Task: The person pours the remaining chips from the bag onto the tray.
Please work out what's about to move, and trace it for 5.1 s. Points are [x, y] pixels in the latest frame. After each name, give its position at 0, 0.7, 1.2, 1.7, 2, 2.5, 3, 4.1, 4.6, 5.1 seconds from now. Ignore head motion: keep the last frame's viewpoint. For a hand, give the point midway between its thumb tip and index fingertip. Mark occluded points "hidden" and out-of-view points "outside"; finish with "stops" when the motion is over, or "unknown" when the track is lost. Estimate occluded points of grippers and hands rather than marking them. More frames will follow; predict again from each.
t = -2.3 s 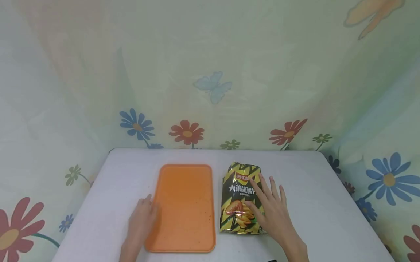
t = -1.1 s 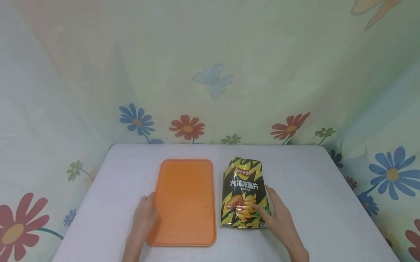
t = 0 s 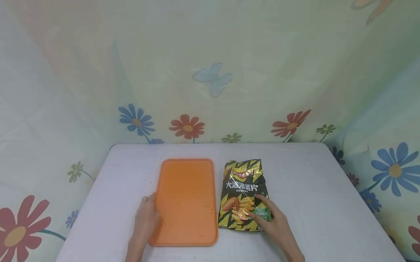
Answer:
black and yellow chip bag: [243, 196] [243, 193] [241, 182] [227, 178] [214, 177] [204, 179] [208, 183] [207, 185] [204, 184] [203, 186]
right hand: [262, 203] [261, 206] [260, 199] [247, 196] [239, 195] [231, 194] stops

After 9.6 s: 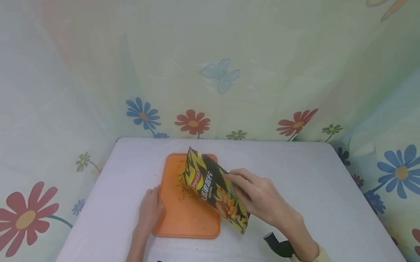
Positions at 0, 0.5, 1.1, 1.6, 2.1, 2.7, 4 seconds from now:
black and yellow chip bag: [214, 188] [214, 188] [213, 183] [216, 181] [221, 188] [245, 180] [276, 176]
right hand: [237, 184] [237, 185] [238, 185] [243, 183] [245, 184] [275, 178] [283, 190]

